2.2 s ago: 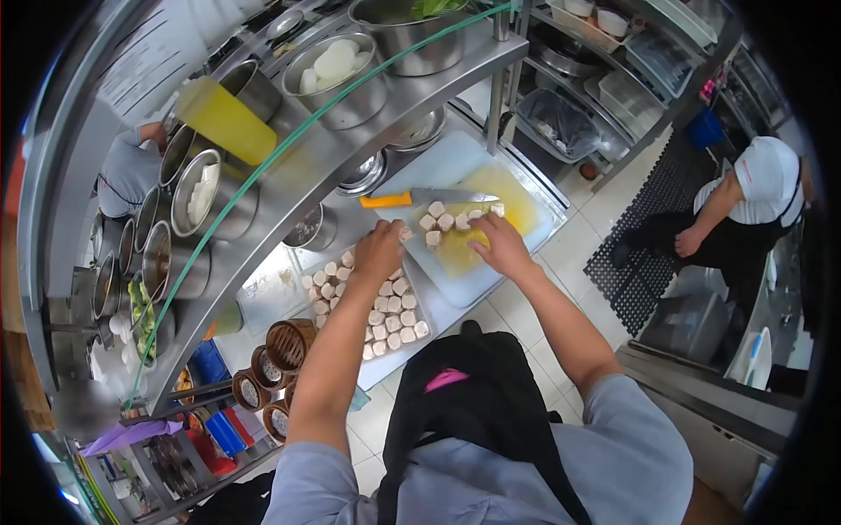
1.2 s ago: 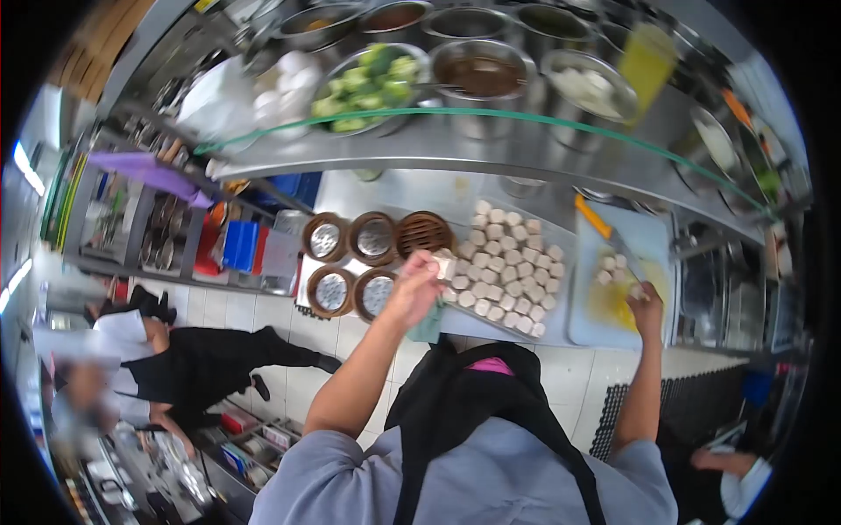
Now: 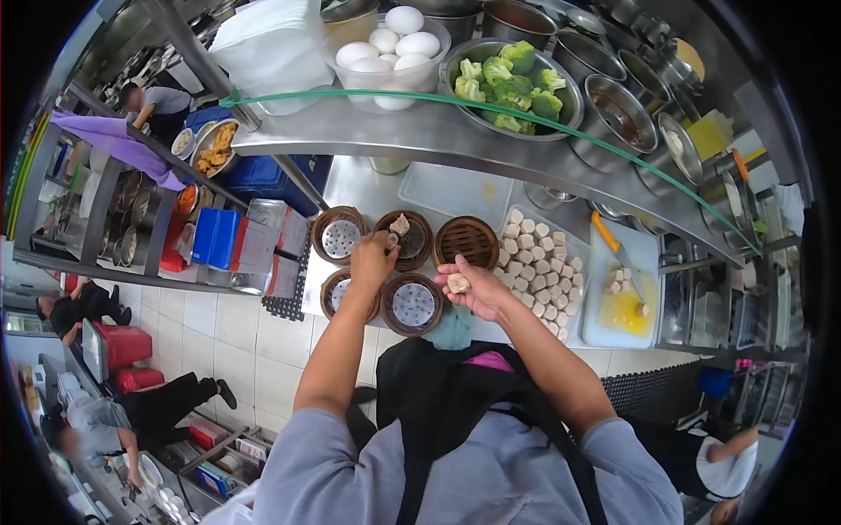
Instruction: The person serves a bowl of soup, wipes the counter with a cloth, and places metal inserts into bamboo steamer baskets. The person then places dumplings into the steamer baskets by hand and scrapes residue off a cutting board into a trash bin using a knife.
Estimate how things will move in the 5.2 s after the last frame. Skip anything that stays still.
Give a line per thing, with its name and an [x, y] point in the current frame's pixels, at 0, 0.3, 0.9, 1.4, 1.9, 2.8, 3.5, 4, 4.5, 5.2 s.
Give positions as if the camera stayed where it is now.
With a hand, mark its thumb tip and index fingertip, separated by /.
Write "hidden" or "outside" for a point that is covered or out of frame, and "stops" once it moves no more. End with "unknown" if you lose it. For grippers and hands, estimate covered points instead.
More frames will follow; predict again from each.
pale dumpling: [457, 282] [455, 281] [434, 255] [417, 235] stops
pale dumpling: [641, 308] [641, 308] [641, 308] [644, 310] [639, 320] [408, 247] stops
pale dumpling: hidden hidden hidden hidden hidden [605, 285] [338, 229] stops
pale dumpling: hidden hidden hidden hidden hidden hidden [625, 276] [622, 275] [541, 296] [332, 238]
pale dumpling: hidden hidden hidden hidden hidden hidden hidden hidden [546, 314] [430, 281]
pale dumpling: hidden hidden hidden hidden hidden hidden hidden hidden [553, 320] [451, 288]
left hand: [397, 249]/[388, 236] [441, 277]/[438, 256] [426, 236]/[431, 222] [614, 297]/[612, 286] [605, 298]/[609, 283] [427, 258]/[419, 250] [343, 227]/[337, 216] [451, 218]/[449, 199] [550, 310]/[559, 284] [349, 244]/[333, 220]
right hand: [458, 256]/[439, 272] [471, 252]/[445, 263] [587, 309]/[579, 305] [648, 309]/[658, 305] [643, 317]/[646, 313] [606, 289]/[608, 276] [615, 275]/[626, 265] [616, 282]/[619, 270] [554, 294]/[528, 296] [449, 264]/[428, 266]

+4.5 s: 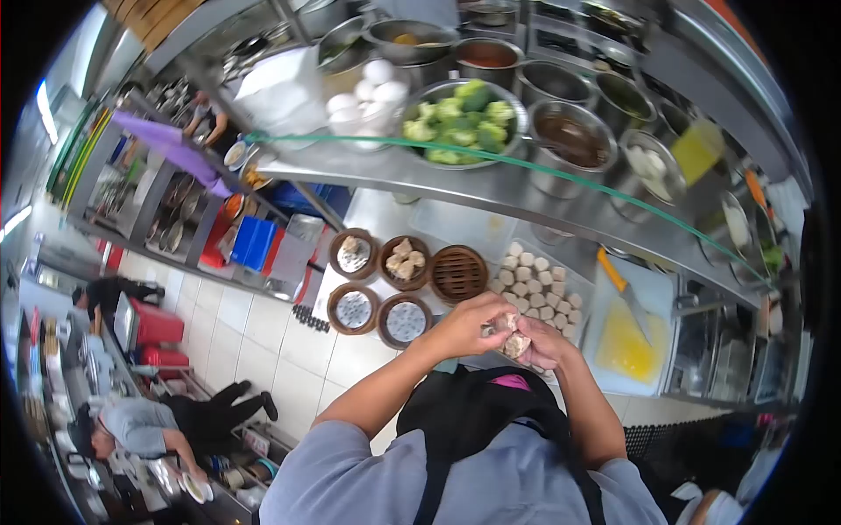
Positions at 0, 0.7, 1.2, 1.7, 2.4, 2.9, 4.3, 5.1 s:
bamboo steamer basket: [405, 262] [405, 262] [405, 262] [405, 262] [405, 262] [405, 262] [366, 250] [380, 241]
bamboo steamer basket: [353, 253] [353, 253] [353, 253] [353, 253] [353, 253] [353, 253] [360, 239] [372, 226]
pale dumpling: [506, 322] [340, 253] [336, 253] [336, 253] [336, 253] [336, 253] hidden hidden
pale dumpling: [513, 341] [407, 297] [358, 258] [356, 245] [357, 246] [357, 246] hidden hidden
pale dumpling: [519, 348] [424, 305] [397, 295] [407, 299] [342, 257] hidden hidden hidden
left hand: [506, 335]/[517, 310] [352, 260]/[341, 238] [358, 272]/[359, 254] [353, 254]/[355, 240] [343, 264]/[338, 254] [369, 255]/[364, 252] [337, 234]/[344, 241] [559, 291]/[560, 280]
right hand: [520, 321]/[498, 323] [423, 283]/[409, 284] [399, 273]/[385, 282] [411, 276]/[398, 286] [411, 280]/[399, 298] [512, 319]/[493, 323] [531, 345]/[518, 343] [574, 296]/[576, 287]

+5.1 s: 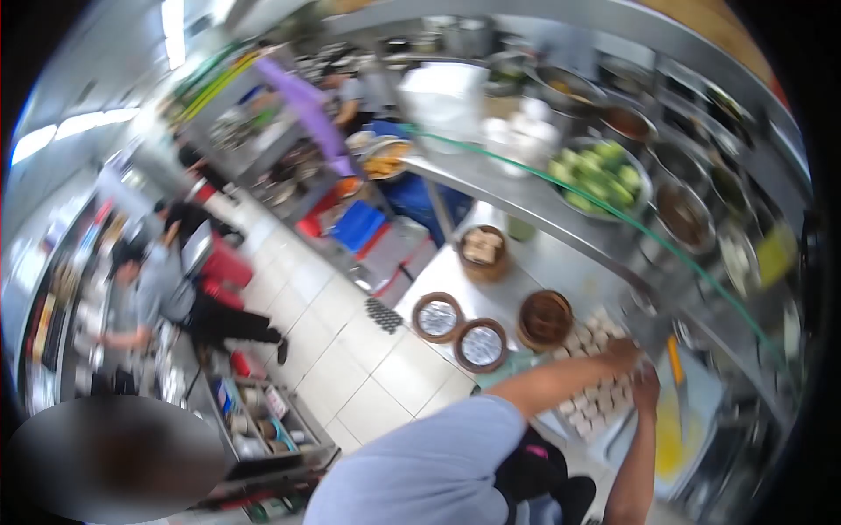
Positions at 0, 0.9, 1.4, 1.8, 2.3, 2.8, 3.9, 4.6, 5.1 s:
pale dumpling: hidden [646, 371] [586, 374] [461, 338] [405, 307] [429, 309] [482, 333] stops
pale dumpling: hidden hidden hidden [545, 379] [534, 374] [561, 383] [542, 349] [468, 341] [498, 344]
pale dumpling: hidden hidden [592, 396] [571, 379] [565, 377] [580, 397] [547, 370] [530, 360] [513, 363]
left hand: [625, 363]/[629, 354] [641, 379]/[647, 361] [581, 387]/[596, 364] [475, 345]/[472, 328] [416, 318]/[402, 296] [429, 315]/[429, 298] [526, 374]/[529, 350] [471, 351]/[464, 334] [508, 373]/[514, 351]
right hand: [636, 373]/[640, 365] [654, 376]/[646, 372] [606, 372]/[598, 368] [587, 349]/[577, 347] [582, 348]/[574, 345] [598, 374]/[588, 368] [570, 344]/[548, 339] [559, 346]/[533, 345] [546, 352]/[530, 350]

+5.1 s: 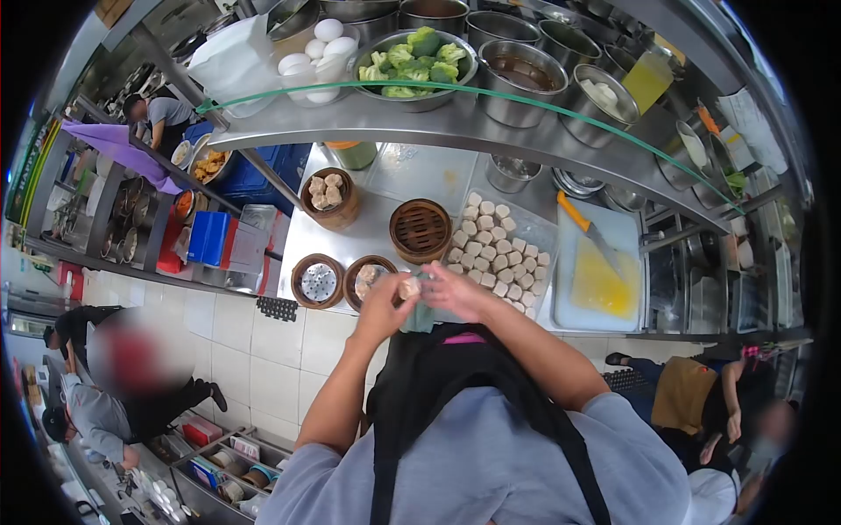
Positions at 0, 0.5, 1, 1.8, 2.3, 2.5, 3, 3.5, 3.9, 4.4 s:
pale dumpling: [410, 286] hidden hidden [373, 269] [375, 267] [371, 275] [383, 279] [362, 288] stops
pale dumpling: hidden hidden [511, 233] [529, 238] [528, 255] [525, 257] [490, 265] [434, 290] [410, 298] [375, 290]
left hand: [412, 299]/[406, 275] [383, 282]/[382, 270] [367, 276]/[360, 265] [365, 261]/[370, 262] [356, 260]/[377, 258] [372, 272]/[375, 265] [388, 284]/[381, 268] [440, 302]/[436, 277] [420, 305]/[415, 287] [386, 299]/[380, 288]
right hand: [439, 260]/[422, 266] [501, 220]/[513, 214] [506, 228]/[518, 227] [534, 227]/[536, 231] [539, 251]/[534, 255] [536, 254]/[532, 256] [508, 256]/[491, 255] [452, 261]/[423, 280] [438, 259]/[424, 267] [498, 218]/[483, 203]

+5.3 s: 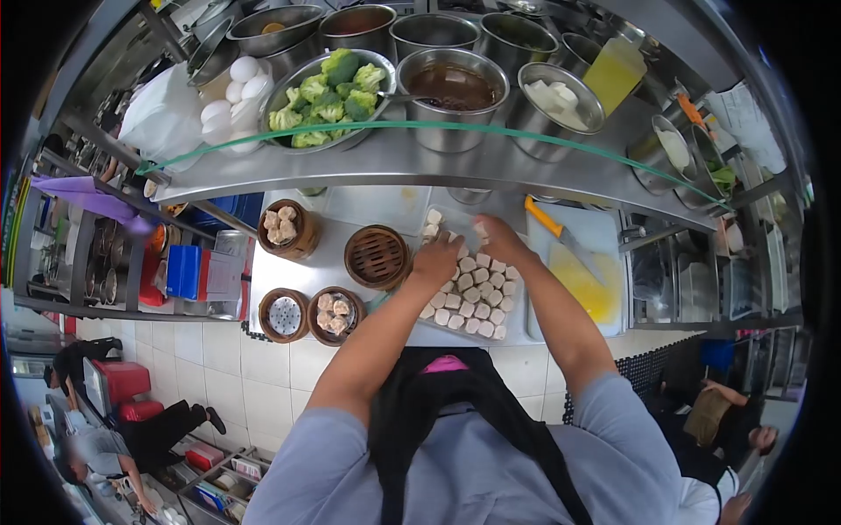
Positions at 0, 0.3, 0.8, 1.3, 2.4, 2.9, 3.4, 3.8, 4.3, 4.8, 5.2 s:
pale dumpling: [481, 230] [526, 264] [508, 282] [349, 280] [263, 313] [252, 330] [272, 317] stops
pale dumpling: hidden [515, 275] [502, 298] [350, 306] [292, 323] [316, 308] [348, 304] [316, 327] [282, 305] [289, 309] [289, 309]
left hand: [449, 257]/[456, 243] [456, 246]/[457, 225] [291, 300]/[286, 293] [277, 308]/[268, 303] [254, 317]/[258, 307] [254, 334]/[242, 326] [302, 324]/[285, 300] [326, 332]/[311, 318] [295, 311]/[292, 305] [284, 339]/[275, 328] [282, 345]/[269, 330]
right hand: [482, 248]/[476, 220] [520, 280]/[527, 251] [506, 295]/[511, 262] [351, 307]/[346, 260] [289, 334]/[282, 293] [315, 312]/[311, 285] [356, 289]/[345, 281] [402, 277]/[396, 266] [435, 209]/[434, 212] [434, 204]/[434, 212] [448, 201]/[437, 213]

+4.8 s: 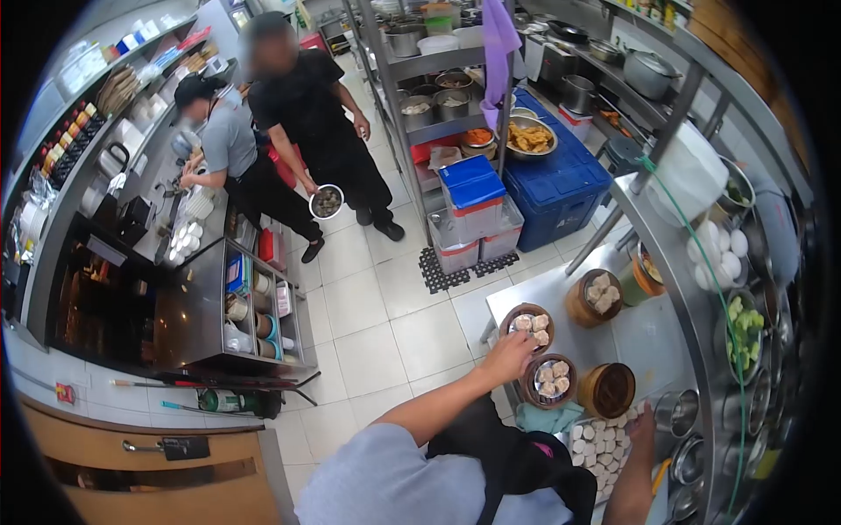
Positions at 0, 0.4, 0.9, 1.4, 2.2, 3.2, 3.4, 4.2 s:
bamboo steamer basket: [528, 329] [528, 329] [528, 329] [528, 329] [528, 329] [530, 332] [525, 330] [551, 374]
pale dumpling: [540, 322] [540, 322] [540, 322] [540, 322] [540, 322] [542, 323] [539, 320] [564, 374]
pale dumpling: [523, 323] [523, 323] [523, 323] [523, 323] [523, 323] [525, 322] [521, 320] [552, 362]
pale dumpling: [540, 337] [540, 337] [540, 337] [540, 337] [540, 337] [542, 339] [539, 336] [557, 390]
pale dumpling: [636, 412] [659, 417] [622, 416] [599, 403] [557, 384] [530, 342] [526, 339] [548, 383]
left hand: [528, 355]/[537, 344] [551, 373]/[560, 356] [605, 430]/[627, 405] [594, 418]/[604, 390] [558, 393]/[561, 373] [526, 349]/[523, 345] [519, 340]/[509, 328] [539, 374]/[537, 362]
right hand: [648, 400]/[640, 401] [671, 420]/[656, 414] [639, 414]/[620, 399] [643, 438]/[626, 435] [653, 478]/[645, 473] [625, 516]/[620, 512] [626, 510]/[621, 507] [623, 486]/[618, 482]

